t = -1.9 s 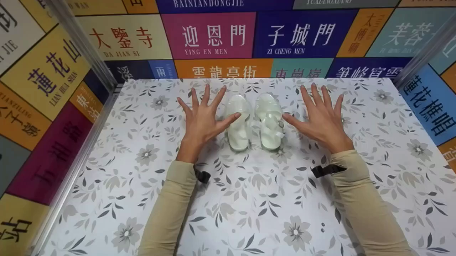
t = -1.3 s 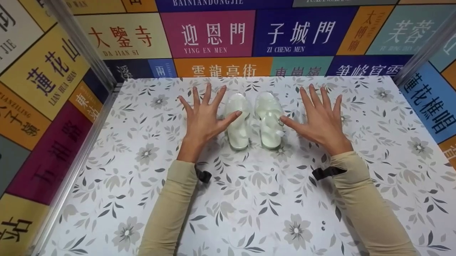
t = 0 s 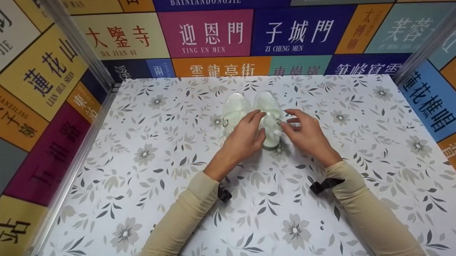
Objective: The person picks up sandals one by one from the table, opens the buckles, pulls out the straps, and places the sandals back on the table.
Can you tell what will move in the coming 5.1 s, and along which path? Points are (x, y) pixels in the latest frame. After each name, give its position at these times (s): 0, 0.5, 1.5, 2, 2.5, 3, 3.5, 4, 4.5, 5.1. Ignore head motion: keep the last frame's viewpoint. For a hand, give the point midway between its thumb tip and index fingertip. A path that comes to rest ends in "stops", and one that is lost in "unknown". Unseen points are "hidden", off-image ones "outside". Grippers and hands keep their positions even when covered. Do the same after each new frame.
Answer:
pale green sandal: (268, 119) (268, 119) (269, 120) (274, 126) (276, 141) (278, 152) stops
left hand: (269, 118) (279, 126) (281, 125) (287, 134) (286, 153) (287, 165) (289, 158) (298, 155) (294, 158) (295, 159)
right hand: (287, 114) (282, 119) (285, 121) (291, 130) (294, 150) (296, 159) stops

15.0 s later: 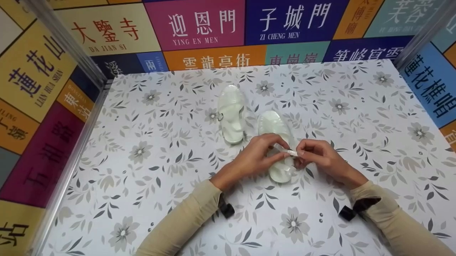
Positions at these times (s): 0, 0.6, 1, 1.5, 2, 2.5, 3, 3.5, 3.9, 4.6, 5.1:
pale green sandal: (276, 146) (276, 147) (276, 146) (276, 146) (276, 146) (276, 147) (277, 147) (277, 146) (277, 146) (277, 147) (279, 132)
left hand: (292, 149) (292, 149) (293, 148) (294, 148) (295, 148) (293, 147) (290, 146) (284, 137) (282, 131) (277, 135) (281, 124)
right hand: (301, 152) (299, 151) (299, 152) (299, 153) (298, 152) (298, 149) (297, 150) (296, 149) (296, 144) (295, 140) (297, 126)

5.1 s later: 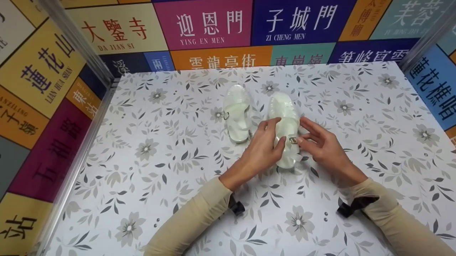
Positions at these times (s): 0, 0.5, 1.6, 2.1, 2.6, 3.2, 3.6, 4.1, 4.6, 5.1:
pale green sandal: (284, 131) (283, 111) (280, 111) stops
pale green sandal: (237, 113) (237, 113) (237, 113) (237, 113) (237, 113) (237, 114) (239, 113) (245, 114) (252, 127) (257, 134)
left hand: (287, 124) (288, 110) (289, 109) (275, 92) (231, 95) (230, 108) (234, 109) (241, 110) (250, 126) (253, 133)
right hand: (303, 125) (300, 106) (295, 98) (279, 95) (260, 104) (246, 109) (247, 111) (253, 114) (261, 130) (263, 139)

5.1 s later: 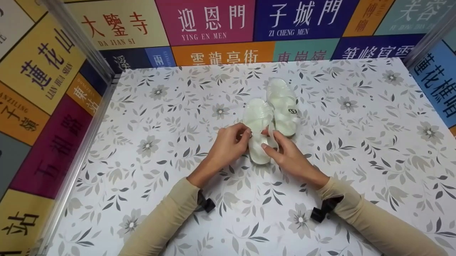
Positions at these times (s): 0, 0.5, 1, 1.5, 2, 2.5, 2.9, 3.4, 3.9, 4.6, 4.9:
right hand: (266, 136) (272, 126) (255, 121) (253, 134) (254, 134) (254, 134) (255, 134) (257, 134) stops

